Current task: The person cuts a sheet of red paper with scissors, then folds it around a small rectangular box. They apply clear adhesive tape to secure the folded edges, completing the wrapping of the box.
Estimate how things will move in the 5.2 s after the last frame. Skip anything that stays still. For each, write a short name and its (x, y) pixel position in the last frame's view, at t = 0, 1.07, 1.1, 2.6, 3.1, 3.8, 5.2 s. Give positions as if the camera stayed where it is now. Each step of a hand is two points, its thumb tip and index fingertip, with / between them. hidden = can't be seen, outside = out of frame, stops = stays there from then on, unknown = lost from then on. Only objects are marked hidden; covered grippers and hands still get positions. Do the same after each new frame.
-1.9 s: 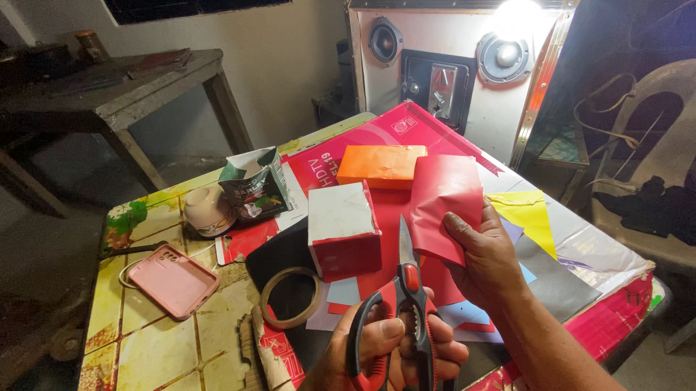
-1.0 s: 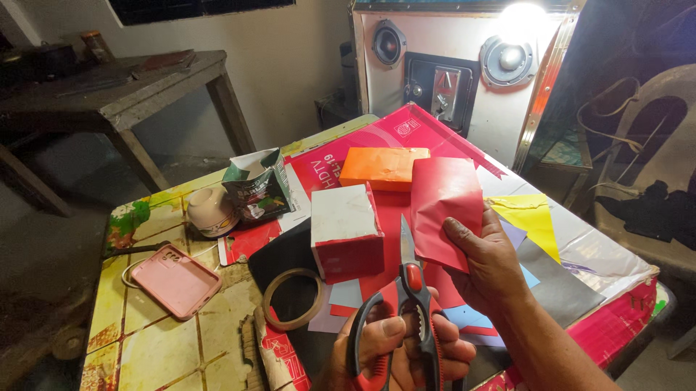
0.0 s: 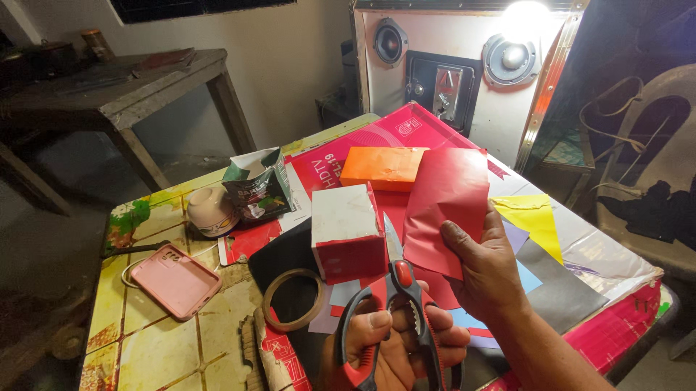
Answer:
red and grey scissors: (401, 293) (394, 297) (394, 298) (307, 352) (306, 332) (321, 337) (331, 338)
red paper sheet: (446, 210) (443, 212) (442, 213) (356, 235) (340, 226) (340, 235) (343, 239)
left hand: (382, 319)/(426, 292) (354, 325)/(389, 287) (355, 327)/(391, 289) outside/(343, 345) outside/(346, 337) (313, 377)/(335, 318) (322, 375)/(355, 331)
right hand: (448, 223)/(453, 192) (443, 229)/(451, 201) (443, 230)/(451, 202) (365, 253)/(366, 226) (340, 247)/(343, 218) (342, 260)/(343, 228) (345, 267)/(346, 229)

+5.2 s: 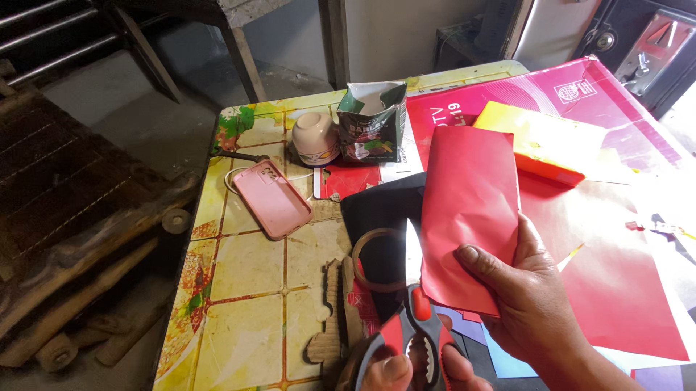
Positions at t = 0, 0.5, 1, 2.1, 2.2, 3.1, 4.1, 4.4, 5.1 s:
red and grey scissors: (419, 315) (409, 312) (415, 315) (401, 309) (401, 309) (396, 306) (388, 297) (398, 288) (460, 260)
red paper sheet: (470, 215) (467, 218) (465, 220) (456, 229) (456, 229) (452, 231) (444, 236) (453, 228) (521, 204)
left hand: (405, 353)/(444, 315) (398, 347)/(443, 318) (398, 346)/(430, 316) (373, 334)/(433, 321) (373, 335)/(433, 321) (363, 331)/(424, 325) (370, 336)/(424, 329) (372, 321)/(421, 312) (436, 275)/(479, 286)
right hand: (466, 250)/(474, 203) (465, 256)/(471, 204) (466, 258)/(472, 204) (459, 269)/(469, 204) (457, 269)/(468, 202) (454, 273)/(465, 206) (452, 280)/(462, 212) (462, 272)/(467, 205) (520, 247)/(529, 192)

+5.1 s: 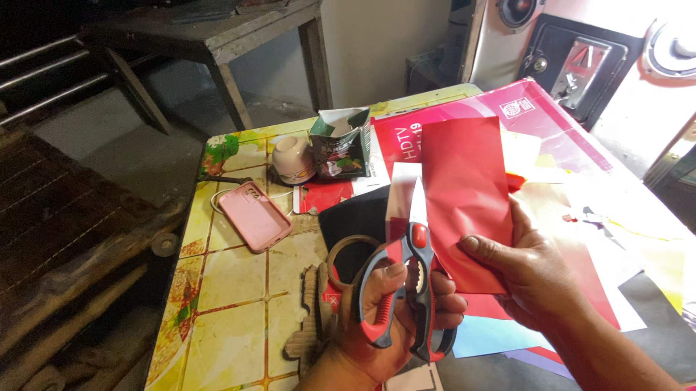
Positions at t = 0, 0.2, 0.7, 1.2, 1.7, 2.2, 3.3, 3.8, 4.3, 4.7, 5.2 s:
red and grey scissors: (416, 254) (419, 258) (445, 275) (439, 275) (446, 275) (435, 269) (434, 262) (421, 255) (426, 253) (417, 247) (420, 247)
red paper sheet: (468, 204) (475, 213) (502, 231) (503, 241) (498, 241) (496, 244) (491, 246) (487, 254) (485, 256) (480, 259) (479, 259)
left hand: (396, 268)/(435, 275) (395, 272)/(441, 277) (426, 288)/(465, 296) (413, 288)/(456, 293) (429, 294)/(446, 268) (406, 278)/(458, 296) (412, 275)/(441, 279) (394, 265)/(436, 276) (408, 267)/(426, 243) (394, 257)/(430, 267) (402, 262)/(421, 244)
right hand: (467, 240)/(476, 194) (472, 251)/(478, 203) (495, 272)/(496, 229) (502, 288)/(499, 251) (501, 292)/(500, 253) (495, 295)/(499, 245) (493, 302)/(491, 250) (491, 309)/(497, 252) (491, 307)/(501, 250) (489, 309)/(495, 252) (493, 313)/(499, 256)

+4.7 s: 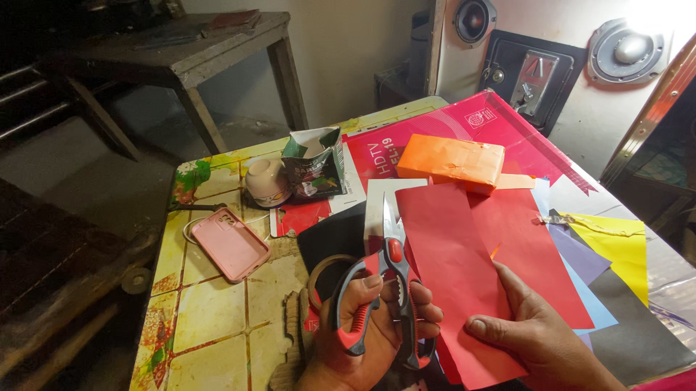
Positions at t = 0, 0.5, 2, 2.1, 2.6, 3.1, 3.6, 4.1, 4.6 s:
red and grey scissors: (393, 267) (396, 267) (366, 252) (354, 244) (329, 277) (328, 275) (304, 302) stops
red paper sheet: (452, 278) (452, 278) (495, 247) (499, 245) (503, 252) (515, 258) (515, 258) (515, 258) (511, 235)
red paper cut half: hidden hidden hidden hidden (508, 237) (522, 231) (542, 223) (548, 208) (547, 218)
left hand: (373, 278)/(409, 284) (380, 283)/(399, 261) (378, 266)/(368, 234) (356, 263)/(338, 225) (332, 299)/(320, 292) (337, 291)/(320, 284) (416, 273)/(406, 231) (407, 283)/(394, 223) (410, 282)/(397, 227)
right hand: (471, 320)/(473, 260) (475, 323)/(477, 264) (513, 275)/(508, 246) (525, 267)/(516, 254) (520, 244)/(524, 249) (553, 227)/(542, 235) (586, 217)/(594, 217) (542, 242)/(569, 212) (508, 294)/(516, 262)

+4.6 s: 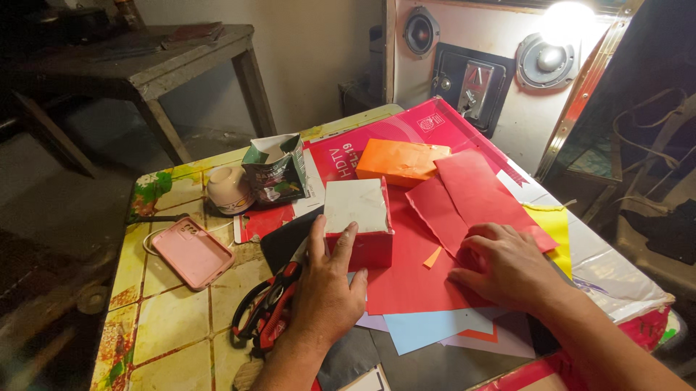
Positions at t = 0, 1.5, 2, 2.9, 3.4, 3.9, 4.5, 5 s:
red paper sheet: (444, 223) (362, 229) (356, 227) (352, 223) (354, 232) (346, 238) (351, 231) (360, 232)
roll of clear tape: (304, 285) (304, 285) (304, 285) (304, 285) (304, 285) (300, 281) (296, 195) (358, 191)
left hand: (366, 274)/(352, 224) (351, 262)/(336, 233) (333, 254)/(324, 247) (343, 219)/(327, 190) (296, 205)/(293, 193) (317, 298)/(312, 270) (303, 217)/(306, 218) (347, 222)/(355, 214)
right hand: (456, 279)/(463, 251) (397, 197)/(403, 173) (374, 211)/(376, 193) (371, 218)/(374, 179) (375, 215)/(384, 177) (373, 240)/(377, 186) (366, 256)/(363, 216) (369, 235)/(369, 195)

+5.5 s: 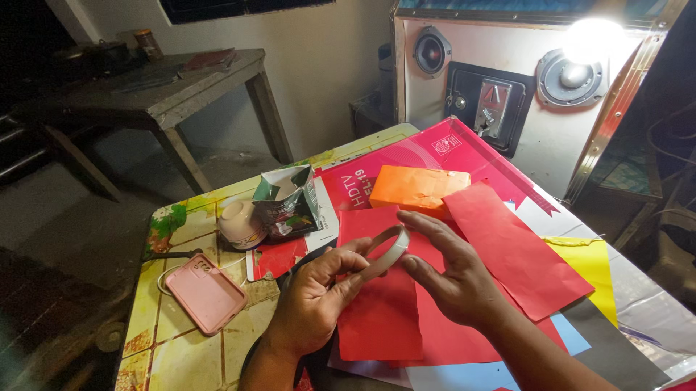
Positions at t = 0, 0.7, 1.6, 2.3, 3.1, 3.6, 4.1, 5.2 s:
left hand: (362, 278)/(371, 269) (377, 277)/(379, 271) (380, 283)/(382, 275) (381, 289)/(382, 283) (388, 277)/(382, 266) (385, 280)/(386, 257) (390, 286)/(396, 284) (383, 288)/(395, 286)
right hand: (405, 263)/(405, 216) (417, 251)/(410, 236) (414, 255)/(407, 240) (412, 258)/(407, 247) (428, 245)/(410, 221) (437, 237)/(425, 223) (428, 251)/(419, 233) (425, 254)/(417, 238)

